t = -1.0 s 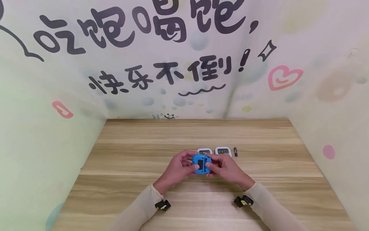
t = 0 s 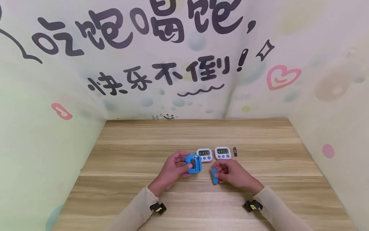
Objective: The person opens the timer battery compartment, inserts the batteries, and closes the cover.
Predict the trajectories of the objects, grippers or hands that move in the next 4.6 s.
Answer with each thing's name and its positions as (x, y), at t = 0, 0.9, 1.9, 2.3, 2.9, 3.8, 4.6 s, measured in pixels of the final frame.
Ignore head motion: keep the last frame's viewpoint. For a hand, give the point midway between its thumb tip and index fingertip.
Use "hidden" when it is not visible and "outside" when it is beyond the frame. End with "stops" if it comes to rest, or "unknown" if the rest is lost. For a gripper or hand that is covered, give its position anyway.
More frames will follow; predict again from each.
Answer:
small black battery: (235, 151) (235, 151) (235, 151) (235, 151) (236, 151) (227, 153) (207, 162)
right hand: (212, 172) (213, 177) (230, 151) (233, 150) (233, 150) (225, 152) (204, 162)

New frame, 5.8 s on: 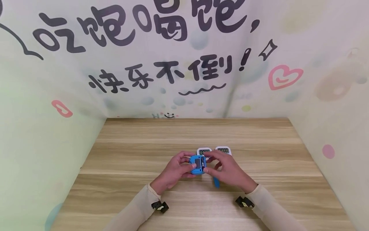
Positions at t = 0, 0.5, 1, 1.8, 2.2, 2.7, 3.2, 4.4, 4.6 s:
blue battery cover: (217, 182) (217, 182) (217, 182) (217, 182) (217, 182) (216, 181) (216, 182) (206, 167) (205, 167)
right hand: (202, 162) (200, 163) (201, 163) (205, 163) (212, 168) (213, 179) (214, 182) (204, 165) (202, 164)

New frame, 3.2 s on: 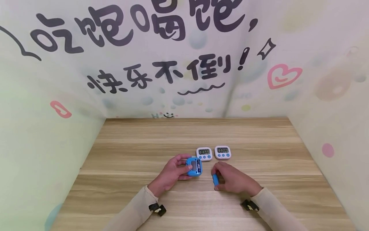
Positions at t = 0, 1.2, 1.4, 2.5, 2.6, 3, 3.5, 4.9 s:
blue digital timer: (194, 167) (195, 168) (196, 168) (197, 169) (196, 169) (196, 169) (198, 166) (197, 158)
blue battery cover: (216, 182) (205, 167) (204, 167) (202, 169) (202, 169) (201, 169) (204, 166) (201, 158)
right hand: (213, 181) (203, 164) (201, 164) (199, 165) (199, 165) (199, 165) (201, 162) (202, 157)

